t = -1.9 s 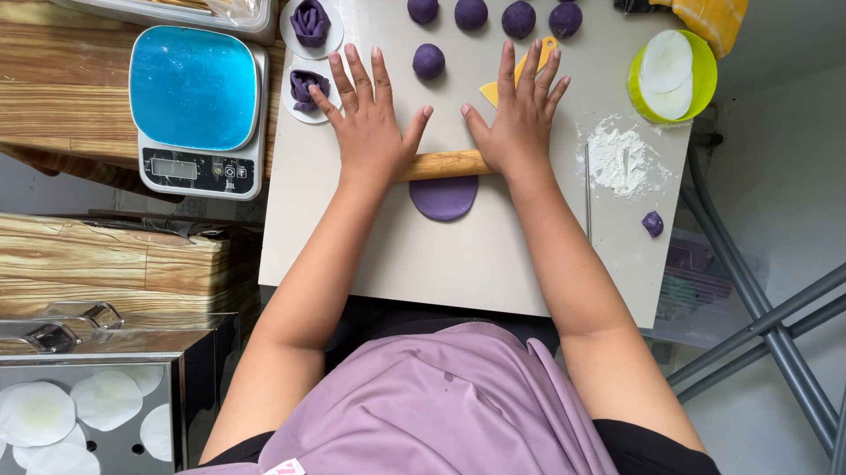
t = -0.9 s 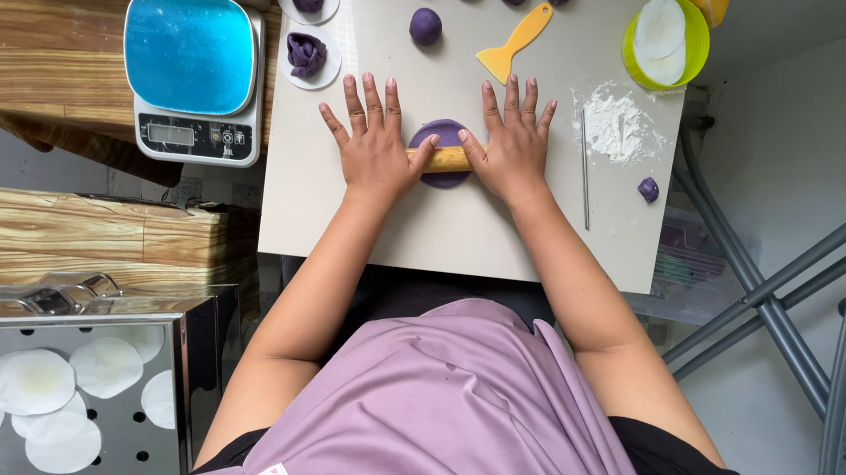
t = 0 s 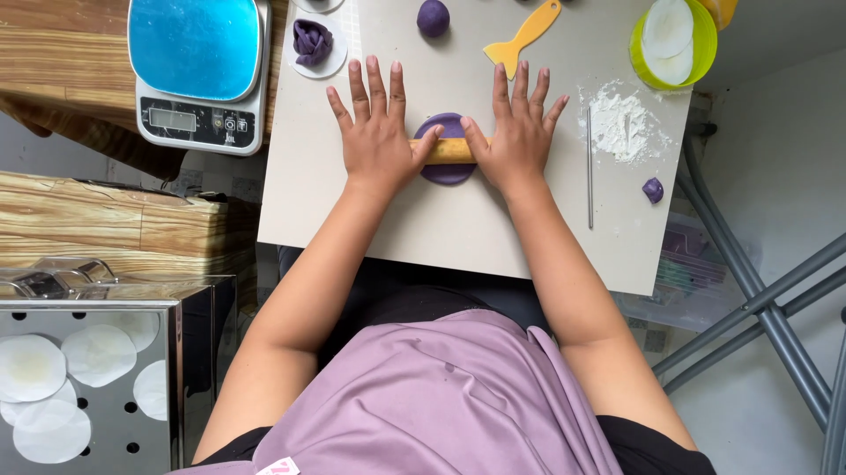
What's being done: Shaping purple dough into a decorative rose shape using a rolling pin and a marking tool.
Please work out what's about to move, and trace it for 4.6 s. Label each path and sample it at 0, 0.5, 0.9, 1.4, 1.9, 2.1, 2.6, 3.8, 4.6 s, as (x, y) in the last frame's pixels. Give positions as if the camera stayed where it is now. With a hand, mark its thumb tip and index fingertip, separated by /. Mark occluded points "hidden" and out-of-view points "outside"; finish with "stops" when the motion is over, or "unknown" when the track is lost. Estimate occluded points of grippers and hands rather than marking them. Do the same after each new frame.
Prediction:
wooden rolling pin: (449, 150) (447, 118) (446, 109) (443, 122) (449, 147) (446, 160) (447, 156) (447, 144) (500, 121)
left hand: (443, 126)/(396, 64) (435, 49)/outside (429, 28)/outside (424, 56)/(366, 9) (447, 137)/(391, 72) (451, 176)/(396, 102) (450, 168)/(402, 93) (454, 155)/(422, 83) (442, 164)/(416, 128)
right hand: (465, 119)/(500, 67) (466, 54)/outside (467, 41)/outside (468, 62)/(505, 5) (467, 117)/(493, 70) (467, 144)/(496, 95) (466, 139)/(500, 90) (467, 120)/(493, 74) (507, 169)/(525, 136)

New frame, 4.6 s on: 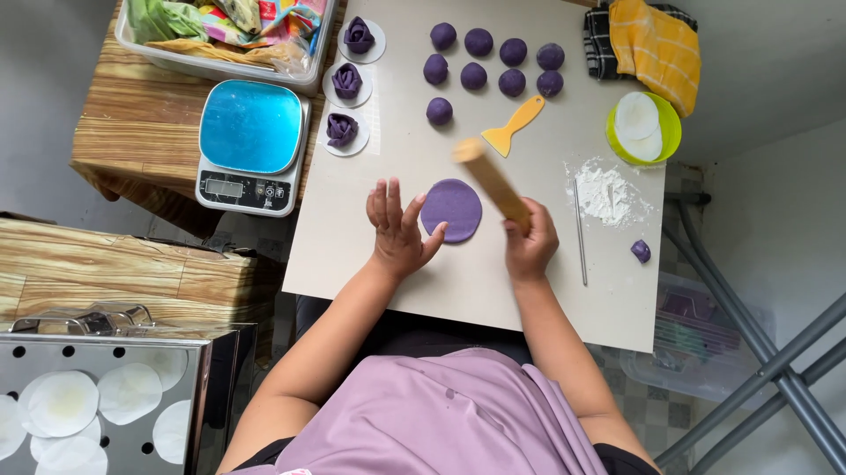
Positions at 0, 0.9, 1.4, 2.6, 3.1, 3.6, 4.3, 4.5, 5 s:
wooden rolling pin: (497, 189) (571, 168) (572, 165) (572, 159) (502, 167) (451, 197) (453, 225) (452, 234) (449, 212)
flat purple dough disc: (451, 211) (454, 216) (466, 227) (448, 219) stops
left hand: (447, 224)/(426, 193) (453, 198)/(452, 194) (452, 213)/(454, 200) (454, 246)/(427, 189) (441, 205)/(439, 171) (433, 147)/(411, 105) (434, 197)/(407, 157) (432, 213)/(408, 173) (439, 169)/(404, 125)
right hand: (504, 228)/(519, 201) (536, 196)/(549, 186) (536, 194)/(549, 185) (535, 193)/(549, 181) (497, 209)/(514, 182) (466, 197)/(478, 155) (459, 247)/(487, 198) (459, 263)/(489, 215) (471, 200)/(489, 164)

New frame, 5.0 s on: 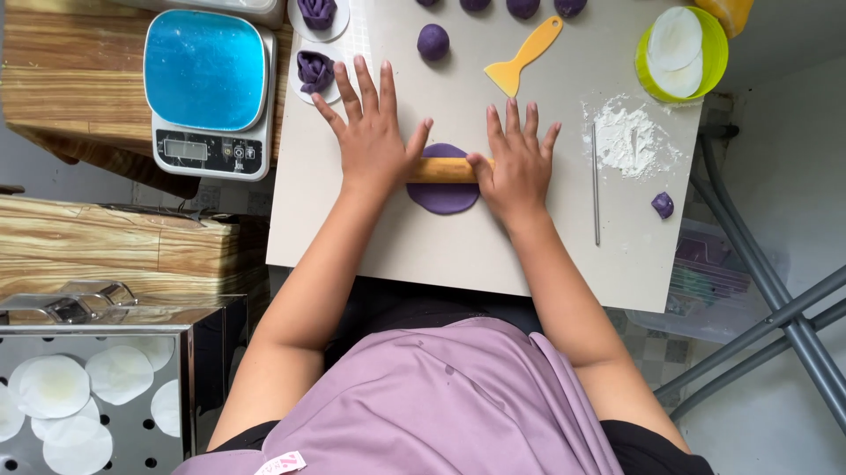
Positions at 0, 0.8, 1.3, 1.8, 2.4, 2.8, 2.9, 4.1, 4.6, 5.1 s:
wooden rolling pin: (444, 170) (442, 159) (445, 178) (445, 199) (444, 182) (440, 158) (439, 155) (439, 204) (442, 175) (442, 167)
left hand: (431, 119)/(385, 63) (426, 92)/(373, 44) (434, 135)/(384, 82) (435, 187)/(392, 129) (437, 156)/(387, 95) (428, 91)/(371, 36) (427, 84)/(369, 31) (435, 205)/(393, 145) (436, 140)/(391, 77) (431, 122)/(384, 62)
right hand: (469, 156)/(491, 109) (468, 129)/(488, 88) (467, 169)/(489, 126) (456, 221)/(491, 169) (457, 182)/(485, 135) (460, 125)/(488, 84) (460, 121)/(488, 77) (461, 230)/(484, 189) (465, 154)/(483, 121) (466, 140)/(486, 101)

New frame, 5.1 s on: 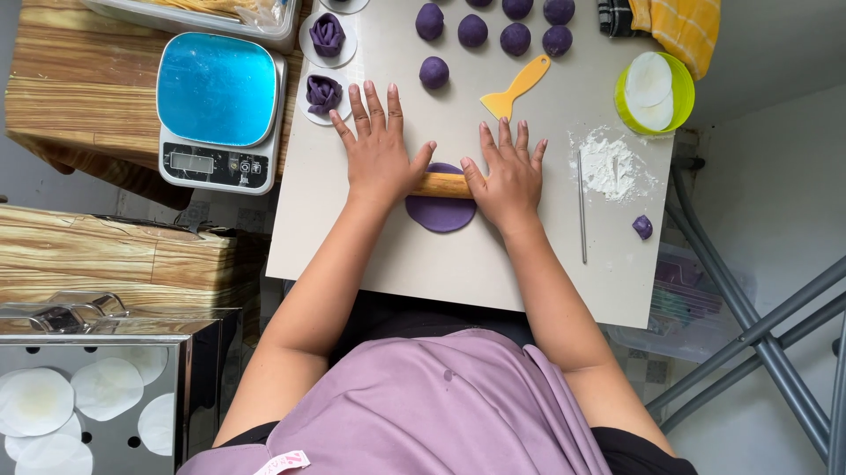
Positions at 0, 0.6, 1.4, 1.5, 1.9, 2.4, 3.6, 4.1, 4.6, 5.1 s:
wooden rolling pin: (442, 185) (442, 219) (442, 184) (442, 184) (444, 203) (441, 219) (566, 83) (565, 77) (563, 84) (562, 87)
flat purple dough disc: (442, 198) (442, 198) (442, 198) (442, 198) (442, 198) (442, 198) (442, 201) (443, 203) (446, 209) (469, 240)
left hand: (433, 143)/(391, 87) (434, 218)/(404, 165) (434, 146)/(396, 88) (433, 149)/(396, 89) (436, 186)/(403, 131) (432, 222)/(402, 170) (441, 179)/(435, 173) (446, 181)/(444, 179) (447, 195)/(446, 191) (461, 218)/(467, 204)
right hand: (465, 160)/(483, 126) (451, 243)/(478, 198) (455, 162)/(483, 125) (455, 163)/(481, 128) (453, 207)/(477, 166) (451, 238)/(470, 200) (551, 130)/(539, 129) stops

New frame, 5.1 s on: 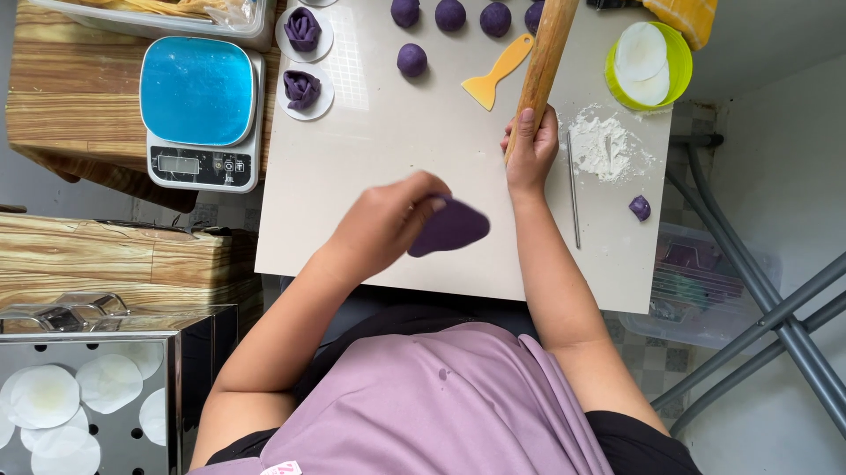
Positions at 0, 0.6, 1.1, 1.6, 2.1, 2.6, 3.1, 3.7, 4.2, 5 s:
wooden rolling pin: (543, 63) (559, 63) (528, 50) (419, 159) (418, 179) (414, 200) (418, 159) (418, 174) (415, 198) (416, 157)
flat purple dough disc: (446, 226) (412, 170) stops
left hand: (436, 203)/(441, 188) (417, 212)/(385, 155) (417, 207)/(387, 152) (393, 105)/(373, 59) (376, 157)/(354, 123) (376, 201)/(351, 163) (392, 120)/(355, 71) (398, 157)/(350, 107) (394, 208)/(352, 157) (397, 122)/(352, 68)
right hand: (533, 111)/(524, 108) (529, 109)/(559, 89) (508, 121)/(540, 90) (442, 173)/(441, 145) (426, 204)/(447, 158) (428, 243)/(447, 197) (432, 140)/(450, 105) (430, 179)/(453, 136) (433, 231)/(455, 185) (435, 136)/(454, 98)

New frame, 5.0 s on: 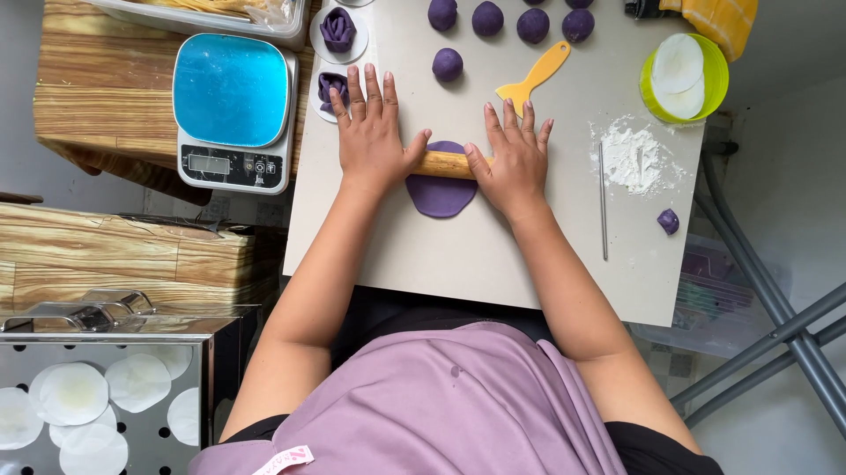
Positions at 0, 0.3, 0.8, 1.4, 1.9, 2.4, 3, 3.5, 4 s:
wooden rolling pin: (447, 165) (447, 173) (444, 203) (450, 176) (450, 162) (448, 197) (450, 187) (448, 158) (450, 169)
left hand: (429, 129)/(387, 73) (426, 147)/(387, 98) (427, 210)/(388, 162) (436, 155)/(400, 99) (437, 125)/(392, 64) (434, 201)/(395, 151) (433, 178)/(404, 129) (437, 118)/(399, 62) (435, 141)/(398, 90)
right hand: (468, 146)/(487, 107) (466, 163)/(485, 124) (464, 224)/(484, 181) (465, 167)/(490, 126) (473, 135)/(496, 93) (462, 214)/(493, 167) (460, 193)/(493, 146) (467, 128)/(497, 81) (466, 147)/(490, 108)

